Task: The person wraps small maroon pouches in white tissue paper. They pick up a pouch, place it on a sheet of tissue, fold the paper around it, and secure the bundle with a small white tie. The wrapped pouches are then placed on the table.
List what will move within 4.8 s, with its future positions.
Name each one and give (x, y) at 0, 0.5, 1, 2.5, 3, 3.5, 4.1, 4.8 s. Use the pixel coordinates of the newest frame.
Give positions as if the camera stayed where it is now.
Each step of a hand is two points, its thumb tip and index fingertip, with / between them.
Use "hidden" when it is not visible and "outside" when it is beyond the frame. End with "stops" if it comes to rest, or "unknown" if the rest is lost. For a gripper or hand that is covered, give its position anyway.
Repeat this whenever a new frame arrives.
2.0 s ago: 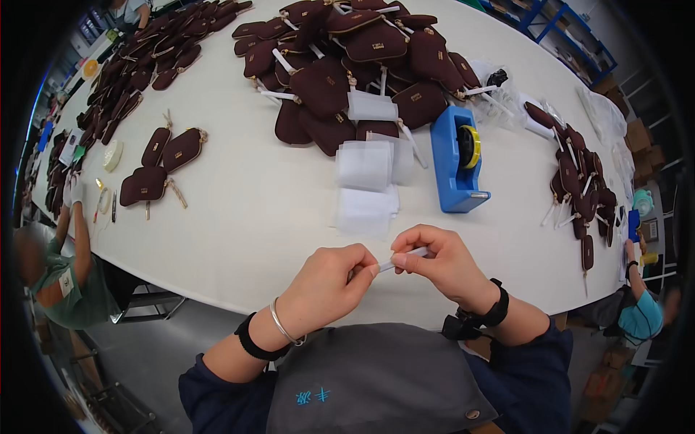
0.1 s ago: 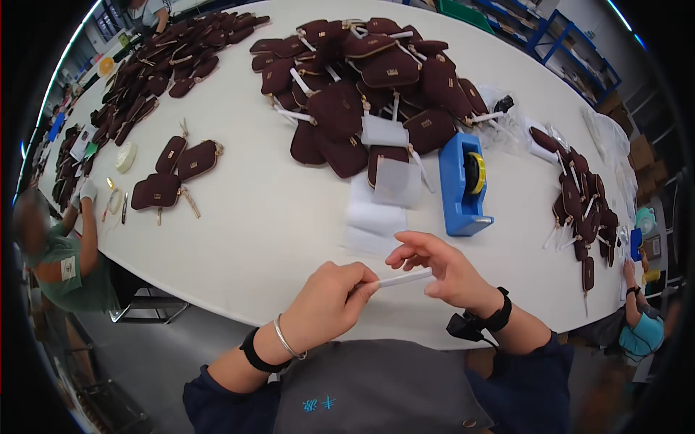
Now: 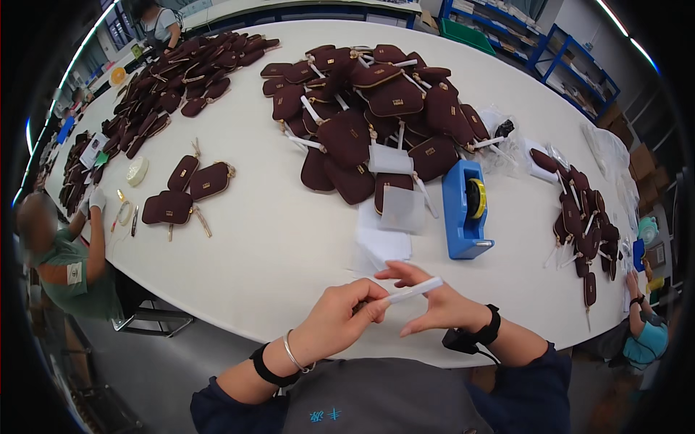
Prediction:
maroon zip pouch: (364, 308) (385, 267) hidden hidden hidden hidden hidden hidden
maroon zip pouch: (210, 180) (210, 180) (210, 181) (260, 272) (284, 312) (307, 326) (317, 331) (328, 329)
white tissue sheet: (391, 159) (391, 159) (391, 159) (386, 168) (380, 193) (366, 256) (366, 281) (381, 318)
left hand: (385, 308)/(385, 305) (339, 247)/(343, 236) (225, 206)/(204, 184) (271, 238)/(272, 226) (298, 268)/(303, 263) (324, 289)/(328, 285) (347, 299)/(349, 287) (348, 302)/(353, 298)
right hand: (401, 337)/(384, 273) (396, 240)/(384, 222) (417, 163)/(418, 177) (398, 176)/(399, 175) (407, 197)/(400, 187) (379, 252)/(373, 254) (380, 261)/(371, 260) (387, 280)/(381, 287)

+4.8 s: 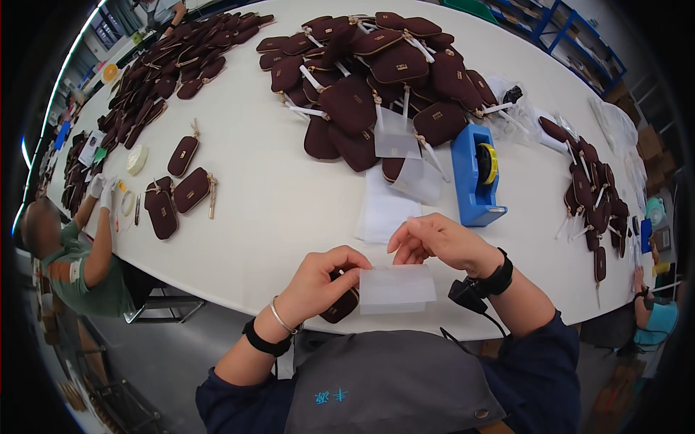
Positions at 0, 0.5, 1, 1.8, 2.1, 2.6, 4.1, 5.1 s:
white tissue sheet: (396, 289) (399, 299) (386, 280) (388, 290) (388, 289) (393, 298) (395, 302) (393, 273)
left hand: (360, 273)/(365, 268) (352, 285)/(363, 277) (351, 284)/(359, 278) (364, 276)/(362, 264) (361, 277)/(361, 263) (374, 290)/(376, 275) (377, 295)/(379, 280) (373, 277)/(372, 277)
right hand: (401, 248)/(395, 256) (395, 279)/(393, 278) (396, 273)/(392, 266) (393, 277)/(388, 265) (390, 281)/(387, 269) (396, 290)/(389, 274) (399, 292)/(396, 278) (404, 277)/(406, 269)

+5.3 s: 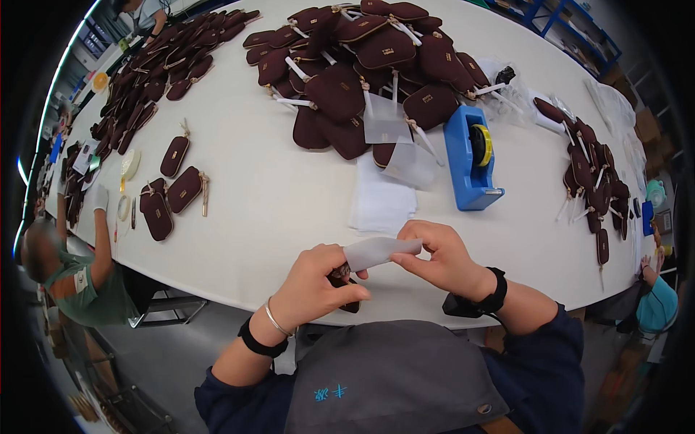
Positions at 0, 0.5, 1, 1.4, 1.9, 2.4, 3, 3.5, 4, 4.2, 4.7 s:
maroon zip pouch: (345, 293) (326, 263) (331, 255) (345, 264) (345, 289) (350, 290) (341, 283) (347, 281) (346, 281) (348, 280) (365, 259)
white tissue sheet: (381, 252) (384, 267) (363, 260) (382, 262) (385, 258) (386, 261) (387, 274) (384, 258) (383, 257) (387, 255) (407, 255)
left hand: (364, 273)/(364, 268) (354, 266)/(359, 268) (351, 274)/(353, 269) (359, 274)/(363, 264) (359, 274)/(358, 269) (361, 278)/(360, 271) (370, 278)/(371, 280) (363, 267)/(364, 270) (361, 266)/(363, 268) (366, 262)/(367, 266) (391, 256)/(387, 263)
right hand: (396, 260)/(403, 254) (395, 266)/(392, 262) (388, 265)/(387, 260) (401, 265)/(396, 254) (403, 259)/(402, 257) (403, 256)/(402, 260) (408, 270)/(406, 271) (503, 186)/(502, 190) (500, 194)/(499, 199) (495, 205)/(495, 212) (433, 247)/(420, 242)

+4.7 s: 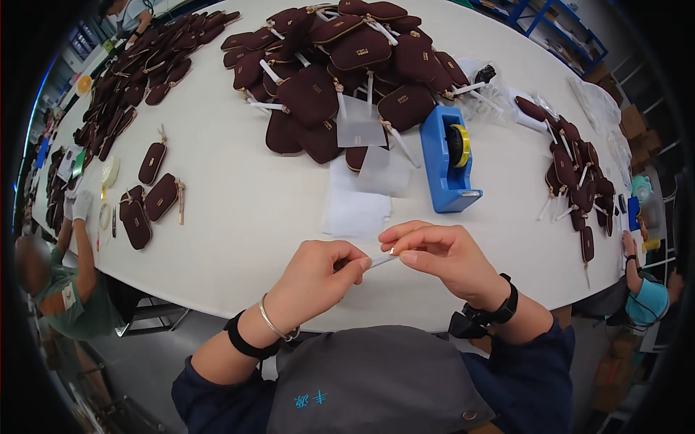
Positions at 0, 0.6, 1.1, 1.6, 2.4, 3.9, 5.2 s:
maroon zip pouch: (340, 265) (347, 268) hidden hidden (351, 260) (384, 22) (384, 22)
maroon zip pouch: (161, 196) (161, 196) (161, 196) (161, 196) (161, 196) (188, 214) (229, 232)
white tissue sheet: (382, 259) (389, 259) (384, 267) (394, 260) (406, 246) (430, 59) (430, 59)
white tissue sheet: (359, 124) (359, 124) (359, 124) (359, 124) (359, 124) (377, 111) (367, 216)
white tissue sheet: (383, 171) (383, 171) (383, 171) (383, 171) (383, 171) (383, 171) (360, 187)
left hand: (365, 263)/(361, 269) (371, 265)/(368, 270) (371, 267)/(369, 268) (366, 268)/(364, 267) (372, 260)/(378, 258) (232, 205)/(225, 206) (330, 195)/(333, 193)
right hand: (406, 253)/(393, 248) (392, 260)/(388, 250) (393, 274)/(394, 258) (394, 281)/(394, 267) (372, 300)/(357, 227) (391, 131)/(392, 123) (392, 236)/(384, 225)

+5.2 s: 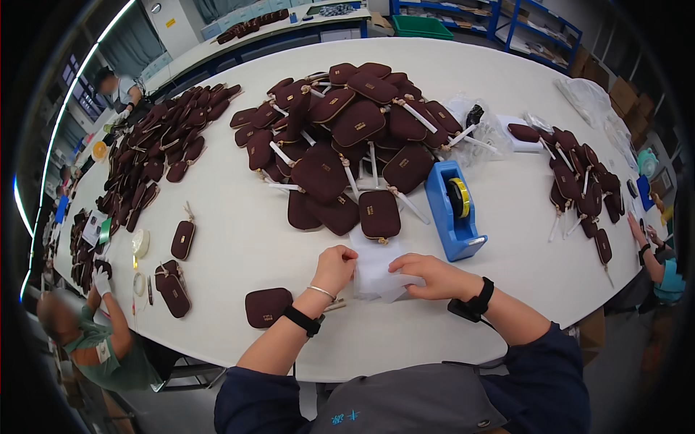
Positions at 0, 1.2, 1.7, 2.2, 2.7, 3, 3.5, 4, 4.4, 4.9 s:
maroon zip pouch: (379, 214) (358, 209) (348, 222) (344, 226) (335, 225) (364, 231) (372, 247) (373, 238) (372, 231) (379, 229)
white tissue sheet: (386, 278) (387, 303) (379, 298) (375, 286) (378, 286) (378, 286) (378, 290) (375, 288) (375, 280) (373, 282)
left hand: (352, 261)/(354, 258) (349, 219)/(333, 215) (333, 233)/(324, 230) (322, 239)/(320, 236) (314, 232)/(307, 227) (340, 226)/(336, 220) (348, 230)/(349, 235) (344, 242)/(369, 217) (369, 203)/(380, 196) (360, 243)/(363, 228)
right hand: (411, 291)/(402, 283) (408, 325)/(398, 320) (399, 306)/(392, 301) (401, 296)/(394, 292) (400, 291)/(394, 286) stops

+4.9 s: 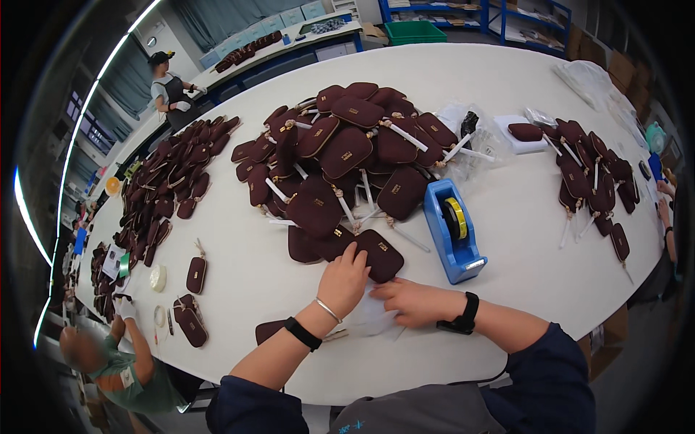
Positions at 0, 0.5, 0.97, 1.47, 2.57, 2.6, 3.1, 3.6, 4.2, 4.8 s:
maroon zip pouch: (271, 333) (271, 333) (271, 333) (271, 333) (270, 344) (270, 344) (282, 351) (321, 366) (319, 366) (332, 373)
maroon zip pouch: (336, 243) (336, 243) (334, 248) (329, 244) (350, 242) stops
white tissue sheet: (372, 311) (372, 309) (372, 293) (365, 293) (393, 304) (390, 310) (386, 306) (377, 339) (380, 356) (387, 358)
left hand: (360, 272)/(362, 256) (326, 260)/(316, 249) (323, 236)/(304, 233) (314, 231)/(310, 225) (315, 340)/(319, 332) (315, 337)/(319, 330) (322, 343)/(322, 340) (346, 352)/(349, 343) (354, 353)/(359, 347) (354, 361)/(357, 350)
right hand: (400, 317)/(393, 313) (395, 315)/(388, 310) (385, 294)/(381, 287) (382, 296)/(377, 288) (405, 312)/(401, 309) (402, 315)/(398, 312) (395, 310)/(392, 312) (384, 341)/(377, 338) (391, 346)/(380, 343) (380, 348)/(377, 343)

